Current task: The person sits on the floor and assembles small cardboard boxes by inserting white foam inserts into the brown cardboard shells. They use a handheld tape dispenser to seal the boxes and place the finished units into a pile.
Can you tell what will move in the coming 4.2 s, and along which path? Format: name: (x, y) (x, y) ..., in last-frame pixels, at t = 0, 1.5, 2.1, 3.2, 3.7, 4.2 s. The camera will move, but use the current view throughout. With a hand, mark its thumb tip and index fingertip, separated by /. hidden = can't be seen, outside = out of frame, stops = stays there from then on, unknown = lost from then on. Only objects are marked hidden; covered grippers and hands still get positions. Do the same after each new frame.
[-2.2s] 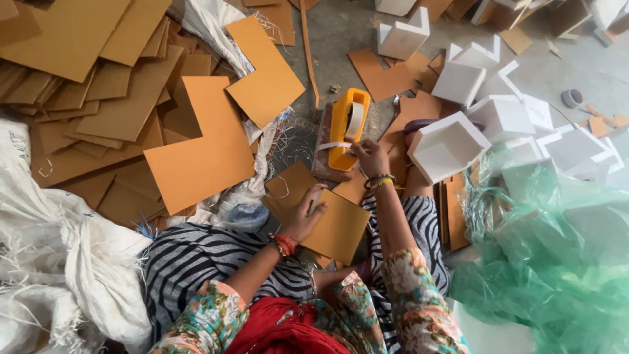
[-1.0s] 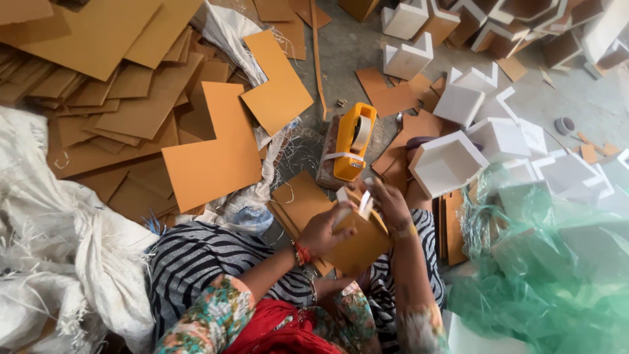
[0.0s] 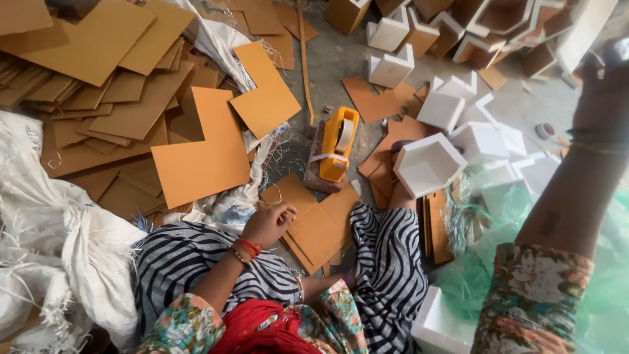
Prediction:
white foam corner insert: (429, 164) (313, 240) (313, 244) (315, 243) (314, 240) (311, 245)
orange-brown L-shaped cardboard sheet: hidden hidden (420, 190) (417, 204) (411, 196) (429, 204)
left hand: (293, 218)/(293, 212) (306, 238)/(303, 210) (297, 238)/(300, 212) stops
right hand: (579, 74)/(588, 61) (333, 250)/(341, 230) (414, 197)/(417, 201) (403, 217)/(436, 209) (400, 202)/(425, 195) (411, 192)/(432, 189)

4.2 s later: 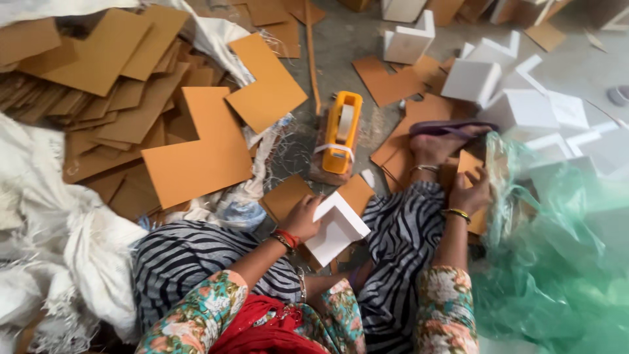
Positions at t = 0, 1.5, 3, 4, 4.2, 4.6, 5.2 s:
white foam corner insert: (335, 228) (338, 207) (340, 223) (317, 204) (321, 201) (321, 199) (331, 198)
orange-brown L-shaped cardboard sheet: (472, 185) (331, 224) (328, 242) (319, 230) (320, 226) stops
left hand: (320, 219)/(322, 194) (313, 222)/(314, 212) (324, 225)/(329, 197) (307, 213)/(305, 183) (306, 206)/(317, 185) (308, 206)/(323, 186) (313, 201)/(331, 185)
right hand: (449, 171)/(476, 168) (333, 263)/(322, 232) (317, 272)/(320, 259) (338, 192)/(338, 203) (347, 180)/(346, 186) (359, 167)/(357, 178) (339, 208)/(351, 192)

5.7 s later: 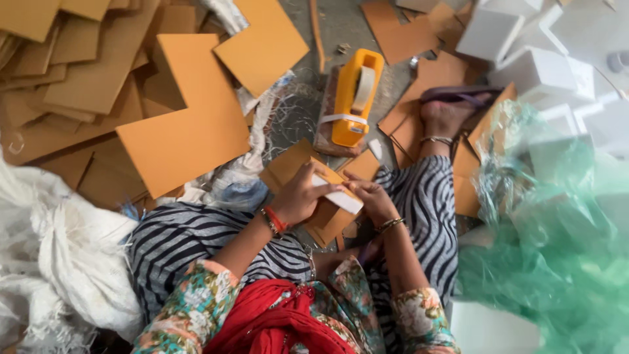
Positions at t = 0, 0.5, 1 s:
white foam corner insert: (336, 196) (317, 159) (333, 171)
orange-brown L-shaped cardboard sheet: (324, 212) (317, 183) (322, 200)
tan L-shaped cardboard sheet: (324, 174) (321, 141) (331, 160)
left hand: (320, 193)/(341, 188) (285, 170)/(294, 148) (329, 175)/(335, 160)
right hand: (352, 183)/(346, 181) (342, 183)/(349, 173) (337, 173)/(344, 160)

